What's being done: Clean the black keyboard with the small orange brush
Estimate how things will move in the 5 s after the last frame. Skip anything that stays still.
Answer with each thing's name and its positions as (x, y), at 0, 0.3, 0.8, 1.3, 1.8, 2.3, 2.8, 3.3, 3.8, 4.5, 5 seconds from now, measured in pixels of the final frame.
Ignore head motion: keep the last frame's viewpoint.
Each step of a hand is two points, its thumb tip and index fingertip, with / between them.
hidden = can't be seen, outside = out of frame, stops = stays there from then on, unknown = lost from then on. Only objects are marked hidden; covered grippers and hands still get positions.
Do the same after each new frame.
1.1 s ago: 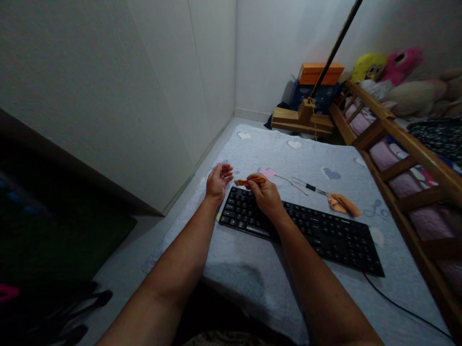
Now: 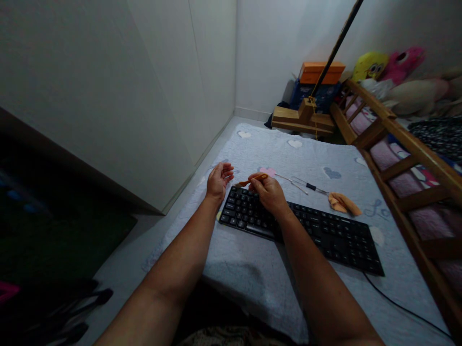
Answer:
small orange brush: (250, 180) (251, 181) (244, 186) (245, 186) (241, 188) (246, 185) (243, 188) (238, 191) (237, 191) stops
right hand: (250, 179)/(246, 182) (249, 180)/(246, 182) (242, 189)/(237, 190) (244, 187)/(239, 187) (242, 188)/(237, 190) (245, 186)/(239, 186) (239, 189)/(237, 191) (235, 192)/(233, 194) (233, 192)/(231, 193) (232, 192)/(230, 194) (230, 193)/(228, 196)

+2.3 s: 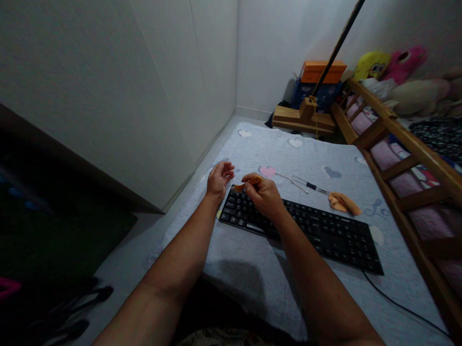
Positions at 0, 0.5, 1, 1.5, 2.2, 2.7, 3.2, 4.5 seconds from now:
small orange brush: (246, 184) (243, 186) (239, 189) (237, 189) (236, 189) (234, 190) (230, 195) (227, 201)
right hand: (245, 184)/(240, 185) (239, 188)/(237, 189) (235, 191)/(233, 193) (233, 191)/(232, 192) (232, 190)/(230, 192) (230, 192)/(228, 194) (228, 194)/(228, 199) (222, 204)/(224, 209)

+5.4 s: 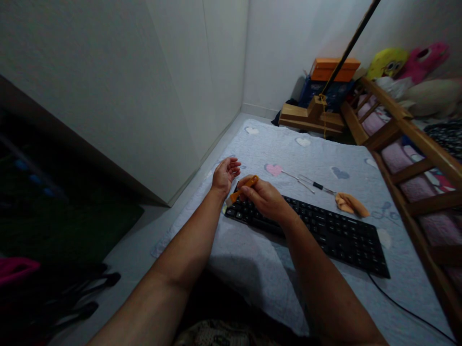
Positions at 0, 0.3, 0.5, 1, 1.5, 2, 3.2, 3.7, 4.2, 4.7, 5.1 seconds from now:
small orange brush: (242, 189) (250, 180) (250, 179) (257, 180) (272, 179) (273, 180) (297, 186) (296, 190) (308, 190) (292, 194) (273, 182)
left hand: (230, 154)/(235, 160) (230, 154)/(235, 161) (230, 153)/(235, 160) (231, 154)/(236, 161) (231, 156)/(237, 161) (235, 155)/(239, 161) (242, 159)/(244, 165) (246, 161)/(247, 167) (246, 166)/(244, 165) (280, 199)/(282, 192) (267, 189)/(274, 184)
right hand: (240, 187)/(238, 192) (248, 181)/(245, 184) (248, 181)/(243, 182) (256, 178)/(253, 182) (269, 175)/(267, 182) (269, 178)/(271, 187) (291, 181)/(292, 187) (293, 184)/(291, 189) (305, 187)/(303, 189) (287, 193)/(287, 195) (289, 197)/(289, 188)

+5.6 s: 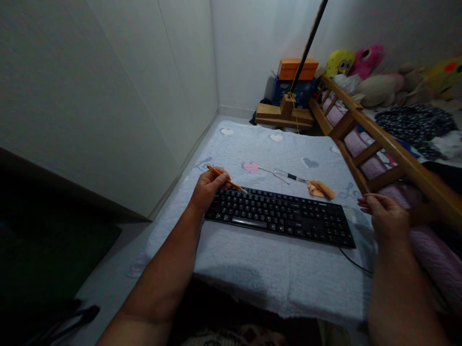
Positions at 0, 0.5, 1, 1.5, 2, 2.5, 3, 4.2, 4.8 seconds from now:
small orange brush: (226, 179) (229, 186) (215, 183) (200, 177) (217, 182) (210, 180) (205, 174) (209, 178) (209, 181)
left hand: (230, 173)/(228, 179) (236, 183)/(228, 184) (219, 181)/(215, 178) (202, 173)/(199, 169) (222, 178)/(216, 178) (214, 178)/(208, 168) (206, 172)/(201, 161) (214, 176)/(212, 178) (213, 181)/(212, 182)
right hand: (363, 195)/(365, 198) (354, 204)/(356, 204) stops

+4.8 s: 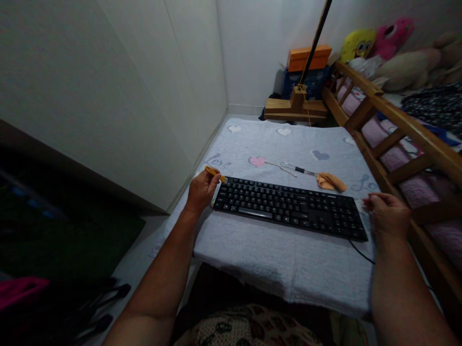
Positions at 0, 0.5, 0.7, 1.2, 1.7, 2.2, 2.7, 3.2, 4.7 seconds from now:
small orange brush: (216, 175) (215, 175) (217, 176) (216, 176) (213, 180) (214, 184) (214, 188) (213, 188) (208, 187)
left hand: (220, 174)/(219, 175) (220, 174)/(219, 176) (222, 176)/(220, 177) (220, 175)/(219, 178) (217, 178)/(218, 181) (218, 183)/(219, 187) (218, 187)/(219, 191) (216, 185)/(218, 189) (213, 185)/(214, 189)

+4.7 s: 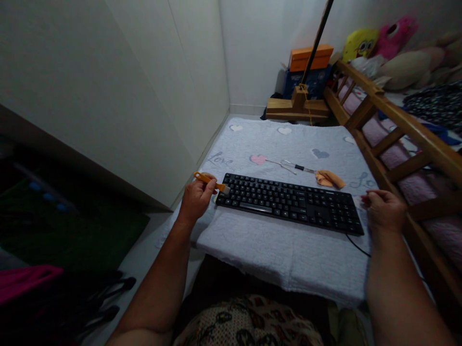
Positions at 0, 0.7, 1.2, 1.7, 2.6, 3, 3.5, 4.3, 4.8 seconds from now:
small orange brush: (211, 183) (221, 191) (202, 188) (224, 192) (202, 190) (218, 199) (216, 200) (197, 191) (215, 194)
left hand: (216, 181)/(216, 185) (226, 191)/(227, 193) (208, 189)/(207, 191) (233, 190)/(229, 193) (210, 188)/(208, 192) (225, 196)/(223, 199) (223, 196)/(218, 199) (205, 187)/(202, 190) (220, 189)/(220, 190)

